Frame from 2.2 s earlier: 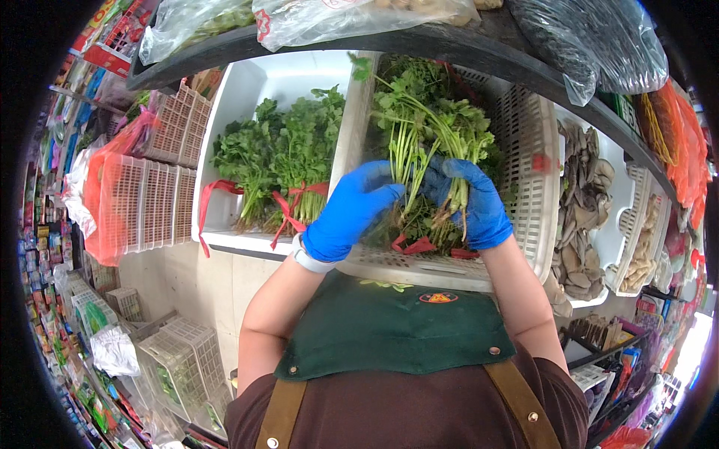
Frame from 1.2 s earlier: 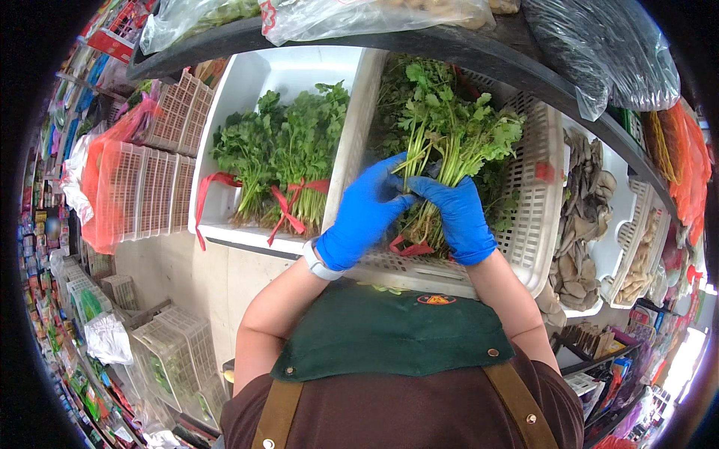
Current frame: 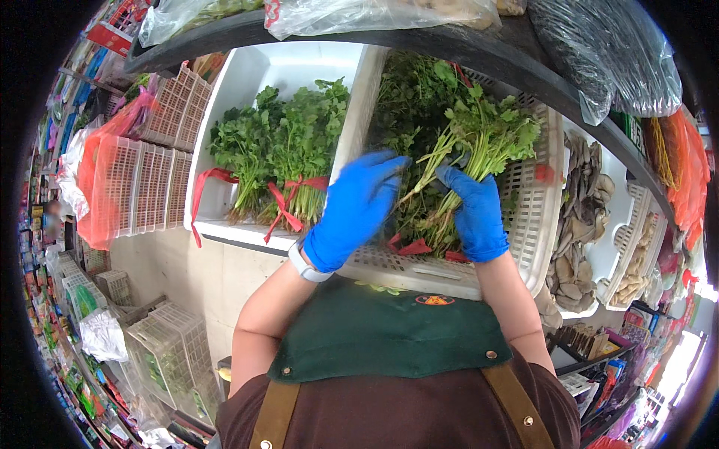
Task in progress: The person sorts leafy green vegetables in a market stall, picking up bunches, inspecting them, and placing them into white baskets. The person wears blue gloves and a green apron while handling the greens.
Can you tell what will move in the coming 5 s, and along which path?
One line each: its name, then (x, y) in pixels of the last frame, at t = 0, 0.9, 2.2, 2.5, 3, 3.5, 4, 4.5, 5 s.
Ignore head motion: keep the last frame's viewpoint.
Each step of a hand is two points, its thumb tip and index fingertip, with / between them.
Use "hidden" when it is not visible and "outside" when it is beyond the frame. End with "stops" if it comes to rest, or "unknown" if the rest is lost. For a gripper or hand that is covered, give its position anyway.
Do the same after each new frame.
bunch of cilantro: (481, 148) (488, 145) (473, 158) (495, 159) (495, 161) (494, 151) (508, 160) (526, 167) (533, 177)
cilantro stalks with roots: (440, 152) (452, 153) hidden hidden hidden (460, 147) (443, 156) (409, 144) (380, 127)
left hand: (390, 181)/(399, 159) (386, 175)/(385, 149) (411, 203)/(413, 180) (319, 140)/(313, 152) (308, 140)/(311, 142) (442, 214)/(438, 199) (428, 202)/(436, 189) (382, 187)/(397, 173) (334, 177)/(350, 159)
right hand: (446, 169)/(445, 159) (452, 168)/(454, 154) (456, 174)/(456, 161) (473, 173)/(478, 153) (475, 183)/(478, 167) (461, 186)/(461, 168) (474, 181)/(473, 164) (498, 165)/(497, 155) (521, 170)/(517, 159)

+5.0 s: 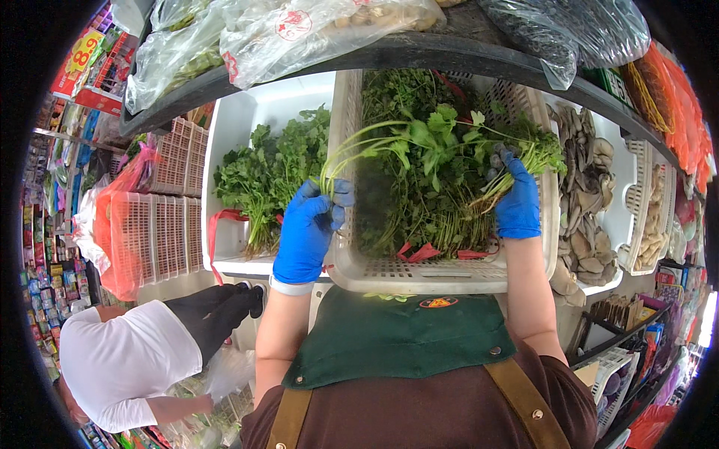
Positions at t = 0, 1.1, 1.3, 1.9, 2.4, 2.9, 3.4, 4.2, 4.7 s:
bunch of cilantro: (522, 159) (437, 159) (452, 157) (488, 146) (475, 145) (484, 140) (454, 141) (491, 134) (475, 143)
cilantro stalks with roots: (359, 146) (382, 149) (356, 143) (341, 142) (367, 137) (384, 162) (384, 142) (367, 147) (339, 138)
left hand: (326, 201)/(339, 181) (409, 179)/(415, 176) (375, 169)/(389, 170) (353, 169)/(364, 168) (374, 173)/(373, 164) (389, 197)/(388, 179) (403, 177)/(401, 168) (346, 172)/(370, 169) (324, 163)/(349, 149)
right hand: (508, 155)/(503, 145) (439, 185)/(418, 183) (445, 169)/(429, 165) (478, 150)/(467, 144) (465, 143)/(452, 136) (475, 132)/(464, 126) (437, 166)/(426, 158) (476, 142)/(466, 137) (477, 147)/(458, 141)

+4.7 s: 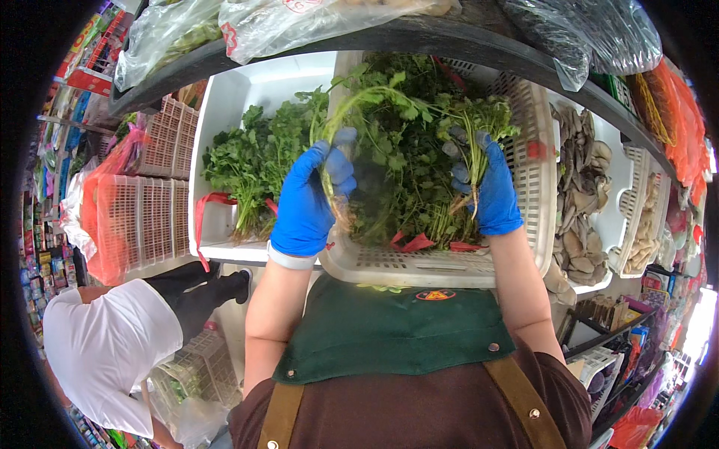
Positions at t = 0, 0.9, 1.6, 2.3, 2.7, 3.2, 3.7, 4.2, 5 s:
bunch of cilantro: (479, 135) (454, 138) (466, 137) (446, 136) (455, 137) (456, 148) (457, 142) (471, 138) (456, 142)
cilantro stalks with roots: (339, 121) (379, 126) (372, 127) (388, 136) (387, 137) (356, 113) (352, 120) (352, 126) (372, 126)
left hand: (322, 146)/(349, 133) (409, 170)/(400, 162) (377, 156)/(383, 145) (395, 166)/(393, 161) (393, 162)/(390, 157) (360, 142)/(365, 142) (349, 147)/(360, 133) (331, 150)/(359, 143) (389, 164)/(404, 155)
right hand: (481, 139)/(461, 132) (431, 164)/(419, 159) (446, 160)/(435, 152) (418, 162)/(409, 154) (417, 168)/(411, 152) (425, 185)/(416, 171) (441, 174)/(436, 163) (469, 150)/(456, 149) (461, 158)/(431, 141)

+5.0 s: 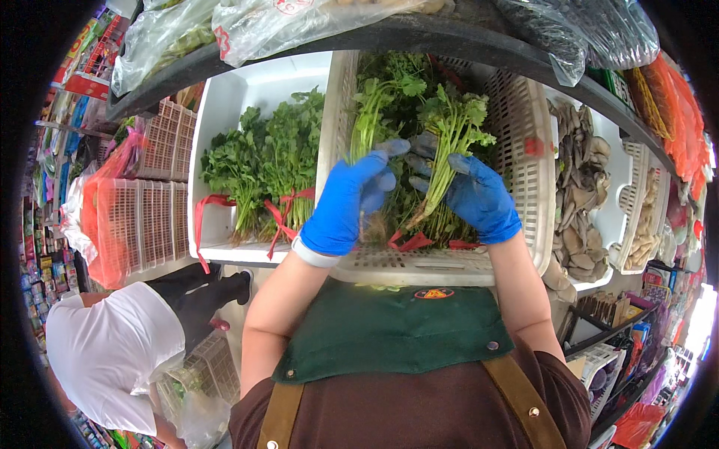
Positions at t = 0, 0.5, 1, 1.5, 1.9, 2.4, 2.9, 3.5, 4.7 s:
bunch of cilantro: (452, 140) (447, 139) (455, 137) (445, 136) (439, 135) (418, 143) (414, 145) (388, 129) (369, 124)
cilantro stalks with roots: (366, 126) (371, 123) (364, 123) (387, 126) (374, 126) (370, 138) (381, 145) (366, 131) (349, 125)
left hand: (383, 164)/(399, 155) (400, 160)/(405, 160) (390, 160)/(390, 155) (404, 176)/(400, 167) (400, 170)/(400, 159) (395, 173)/(396, 165) (411, 182)/(410, 169) (389, 163)/(389, 155) (373, 145)/(373, 131)
right hand: (457, 156)/(426, 140) (441, 161)/(426, 148) (444, 160)/(436, 144) (423, 170)/(418, 155) (430, 168)/(425, 150) (427, 167)/(418, 148) (419, 182)/(422, 154) (429, 187)/(427, 164) (418, 208)/(423, 177)

